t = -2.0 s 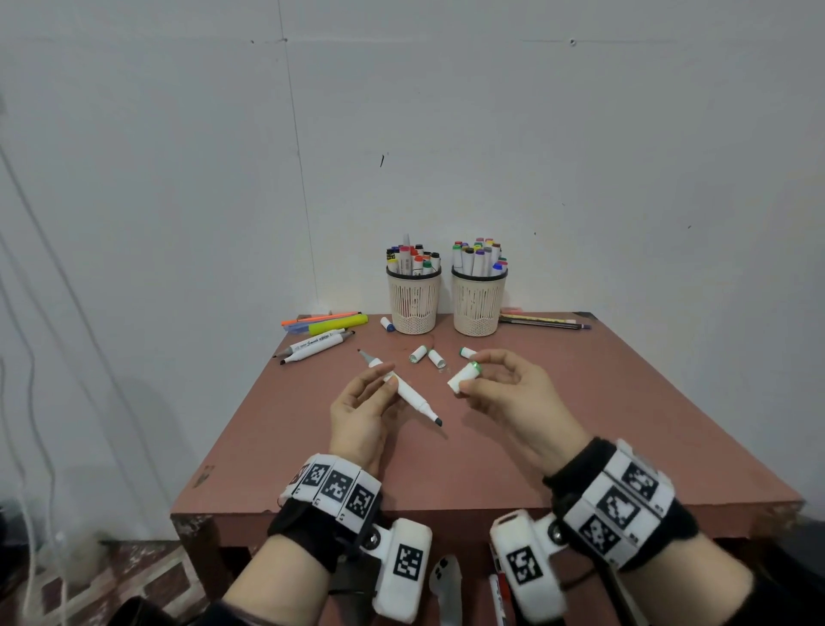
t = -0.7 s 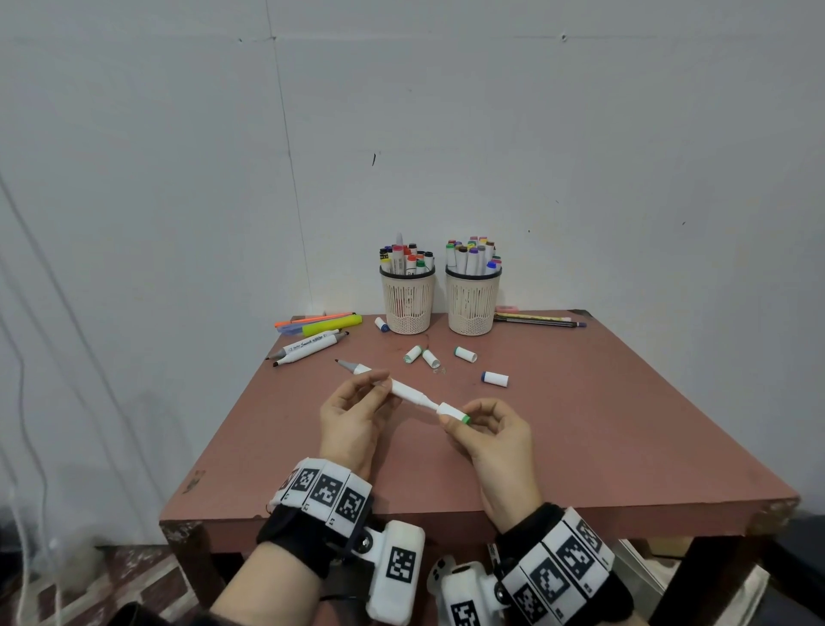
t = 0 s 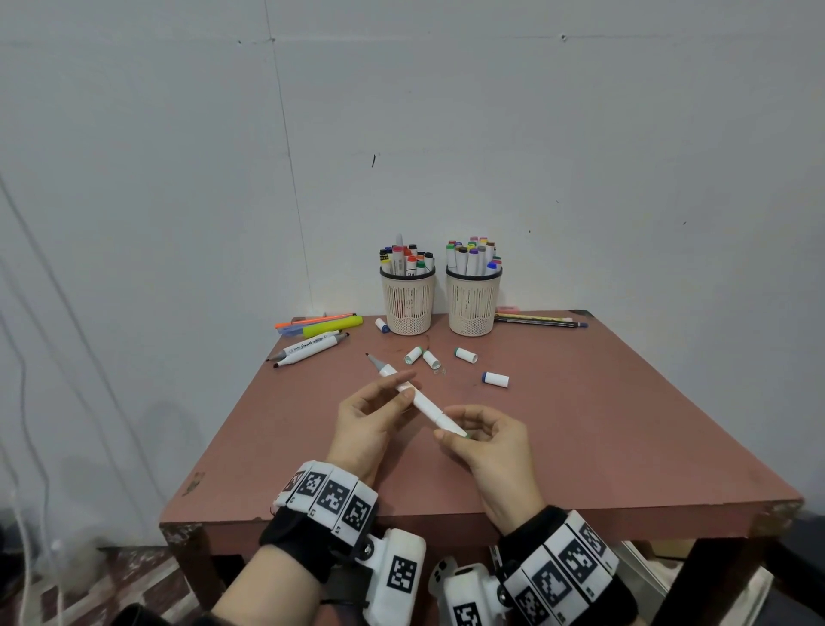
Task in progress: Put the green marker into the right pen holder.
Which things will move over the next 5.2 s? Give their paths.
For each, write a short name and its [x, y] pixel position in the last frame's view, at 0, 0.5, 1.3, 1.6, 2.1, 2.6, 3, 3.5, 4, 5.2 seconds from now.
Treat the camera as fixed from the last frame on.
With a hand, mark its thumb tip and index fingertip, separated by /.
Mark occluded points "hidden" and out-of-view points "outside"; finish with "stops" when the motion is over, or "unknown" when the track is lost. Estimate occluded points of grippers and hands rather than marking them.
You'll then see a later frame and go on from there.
white green marker: [415, 396] [418, 395] [500, 363] [508, 373] [506, 363] [501, 368] [502, 384] [505, 402] [494, 407] [463, 417]
white marker cap with green end: [452, 428] [448, 435] [547, 398] [565, 391] [561, 373] [558, 376] [562, 392] [567, 406] [554, 407] [522, 403]
white marker cap with green end: [412, 355] [412, 355] [412, 355] [412, 355] [412, 355] [400, 355] [388, 355] [401, 392] [396, 404] [403, 425]
left hand: [412, 393]/[416, 376] [427, 408]/[429, 385] [404, 382]/[412, 361] [396, 332]/[415, 322] [426, 347]/[427, 339] [389, 368]/[398, 360] [386, 360]/[382, 342] [403, 393]/[404, 385] [396, 407]/[400, 395] [409, 428]/[413, 420]
right hand: [431, 435]/[440, 414] [428, 446]/[438, 413] [516, 389]/[514, 380] [530, 384]/[521, 372] [527, 378]/[523, 369] [523, 375]/[515, 366] [523, 381]/[521, 370] [523, 389]/[522, 379] [516, 395]/[518, 384] [484, 402]/[487, 392]

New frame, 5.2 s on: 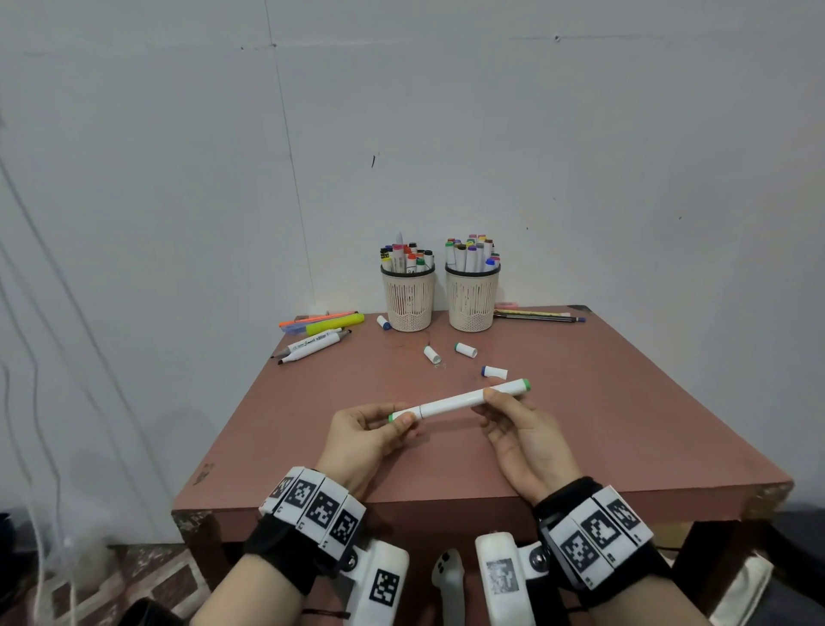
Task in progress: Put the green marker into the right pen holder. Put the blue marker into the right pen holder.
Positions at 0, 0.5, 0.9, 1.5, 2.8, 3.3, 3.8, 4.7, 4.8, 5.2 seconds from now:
white green marker: [460, 401] [460, 398] [454, 318] [483, 182] [463, 254] [474, 247] stops
white marker cap with green end: [516, 387] [518, 385] [514, 290] [499, 149] hidden [474, 236] stops
white marker cap with green end: [405, 416] [406, 408] [395, 343] [470, 216] hidden hidden hidden hidden hidden hidden
white blue marker: [314, 347] [314, 347] hidden hidden [355, 296] [363, 298] [371, 322] [398, 397] [395, 392] [383, 389]
white marker cap with blue end: [495, 373] [495, 373] [495, 373] [495, 373] [495, 373] [495, 373] [495, 373] [475, 383] [470, 383] [461, 385]
left hand: [410, 418]/[414, 411] [413, 411]/[413, 404] [396, 353]/[395, 340] [330, 345]/[339, 334] [354, 306]/[367, 291] [359, 308]/[374, 288] [370, 332]/[382, 303] [409, 400]/[403, 366] [403, 394]/[397, 362] [393, 392]/[383, 361]
right hand: [483, 392]/[486, 382] [487, 387]/[494, 371] [482, 306]/[488, 287] [490, 174]/[489, 143] [462, 230]/[463, 252] [464, 237]/[459, 230] [494, 350]/[473, 348] [475, 380]/[456, 372] [469, 382]/[460, 370] [469, 385]/[473, 378]

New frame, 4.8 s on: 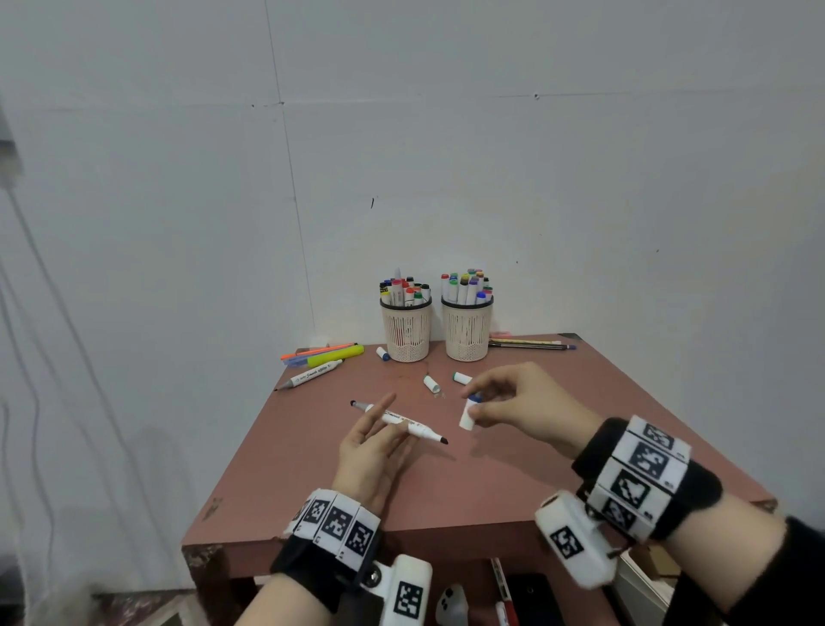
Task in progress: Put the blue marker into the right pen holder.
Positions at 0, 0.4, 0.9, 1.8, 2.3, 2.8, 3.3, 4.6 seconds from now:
white blue marker: [400, 422] [387, 420] [392, 422] [414, 429] [413, 435] [413, 434] [432, 399] [458, 399]
white marker cap with blue end: [470, 412] [462, 414] [455, 434] [448, 457] [449, 462] [443, 464] [473, 425] [505, 407]
left hand: [406, 424]/[400, 393] [396, 422]/[386, 392] [403, 424]/[391, 394] [415, 428]/[414, 409] [416, 435]/[415, 429] [423, 438]/[423, 432] [410, 422]/[413, 389] [391, 362]/[380, 356]
right hand: [470, 411]/[461, 400] [469, 414]/[472, 407] [458, 438]/[463, 426] [441, 474]/[442, 442] [443, 484]/[441, 437] [436, 495]/[433, 449] [467, 431]/[466, 418] [494, 411]/[491, 396]

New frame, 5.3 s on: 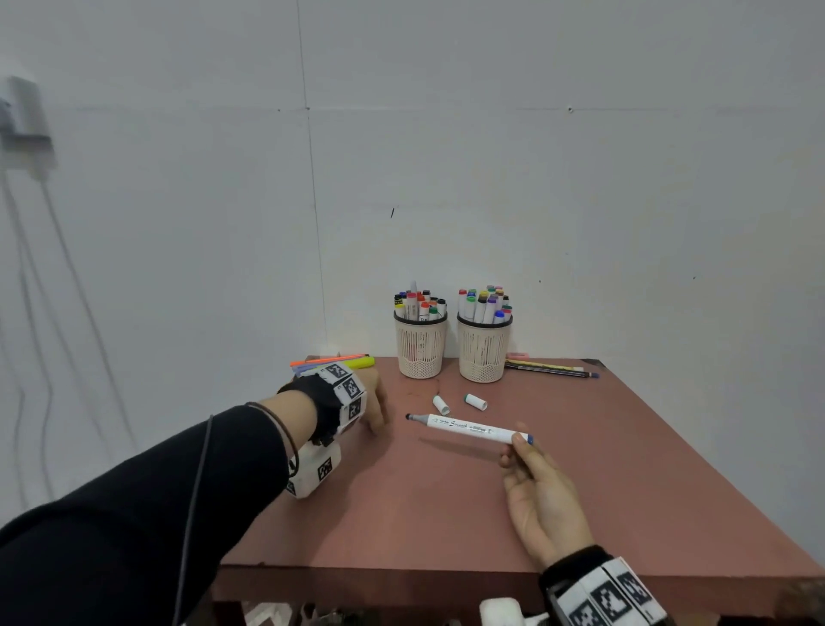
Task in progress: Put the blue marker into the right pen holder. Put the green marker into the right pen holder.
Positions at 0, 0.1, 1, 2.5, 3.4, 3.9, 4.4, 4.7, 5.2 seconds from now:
white blue marker: [469, 428] [467, 433] [503, 437] [464, 467] [469, 455] [455, 318] [502, 242] [496, 251] [493, 261]
white marker cap with blue end: [521, 439] [520, 439] [557, 446] [523, 460] [534, 448] [507, 291] [521, 214] [508, 225] [498, 234]
white marker cap with blue end: hidden hidden [410, 456] [409, 475] [410, 463] [407, 342] [485, 268] [484, 275] [489, 285]
white teal-green marker: [317, 386] [317, 386] [317, 386] [317, 386] [317, 386] [325, 380] [332, 375] [330, 386] [342, 372]
left hand: [376, 435]/[385, 428] [367, 430]/[382, 429] [412, 471]/[413, 454] [413, 483]/[421, 470] [423, 472]/[424, 457] [395, 357]/[396, 347] [330, 378]/[333, 372] [327, 390]/[335, 385] [342, 373]/[357, 369]
right hand: [510, 437]/[510, 426] [510, 437]/[510, 426] [545, 437]/[542, 424] [490, 458]/[504, 453] [499, 439]/[517, 423] [481, 298]/[494, 273] [510, 225]/[507, 206] [499, 234]/[495, 219] [493, 237]/[489, 220]

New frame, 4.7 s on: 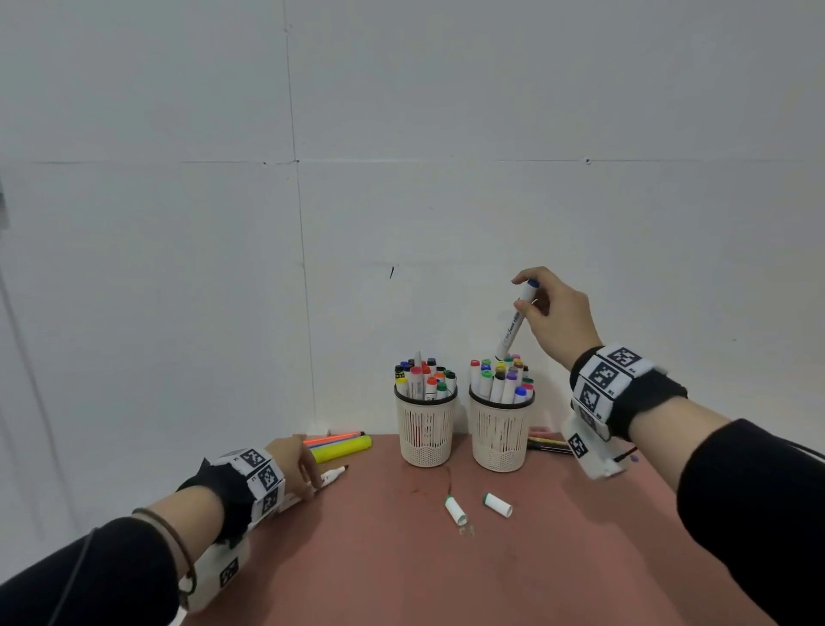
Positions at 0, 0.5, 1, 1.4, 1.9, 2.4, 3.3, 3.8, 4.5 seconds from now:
white blue marker: [517, 321] [512, 330] [505, 359] [510, 378] hidden hidden hidden hidden hidden
white marker cap with blue end: [530, 290] [516, 299] [506, 340] hidden hidden hidden hidden hidden hidden
white teal-green marker: [317, 485] [332, 475] [395, 478] [418, 528] [424, 553] [400, 521] [382, 513] [377, 516] [396, 569]
white marker cap with teal end: [498, 505] [498, 505] [498, 505] [498, 505] [498, 505] [498, 505] [510, 510] [487, 523] [513, 591]
left hand: [313, 492]/[324, 482] [333, 474]/[351, 471] [396, 467]/[405, 455] [415, 514]/[425, 497] [418, 540]/[424, 524] [396, 515]/[400, 485] [380, 504]/[377, 477] [375, 508]/[370, 479] [405, 552]/[396, 512]
right hand: [519, 301]/[514, 283] [511, 302]/[505, 282] [499, 337]/[496, 333] [495, 359]/[498, 359] [493, 358]/[498, 364] [487, 366]/[476, 365] [511, 512]/[492, 501] [481, 523]/[467, 511] [527, 603]/[526, 579]

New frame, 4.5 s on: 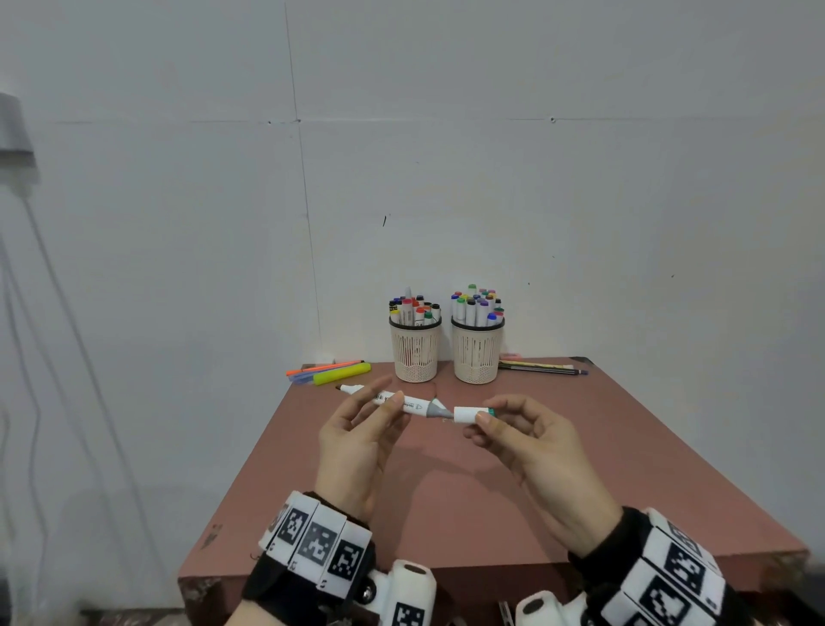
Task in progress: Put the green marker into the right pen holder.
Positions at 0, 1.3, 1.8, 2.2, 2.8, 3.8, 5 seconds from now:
white teal-green marker: [396, 401] [445, 408] [528, 402] [539, 406] [533, 408] [531, 414] [522, 413]
white marker cap with teal end: [473, 416] [488, 457] [528, 440] [554, 429] [586, 416] [585, 418] [582, 426]
white marker cap with teal end: [440, 407] [440, 407] [440, 407] [440, 407] [444, 410] [457, 405] [469, 402]
left hand: [401, 398]/[394, 375] [465, 417]/[467, 387] [441, 372]/[439, 351] [431, 395]/[438, 385] [445, 419]/[443, 406] [458, 411]/[465, 402] [473, 410]/[485, 402]
right hand: [481, 419]/[481, 407] [482, 462]/[476, 445] [578, 403]/[569, 409] [586, 404]/[575, 408] [565, 405]/[560, 405] [564, 409]/[561, 407] [550, 417]/[550, 413]

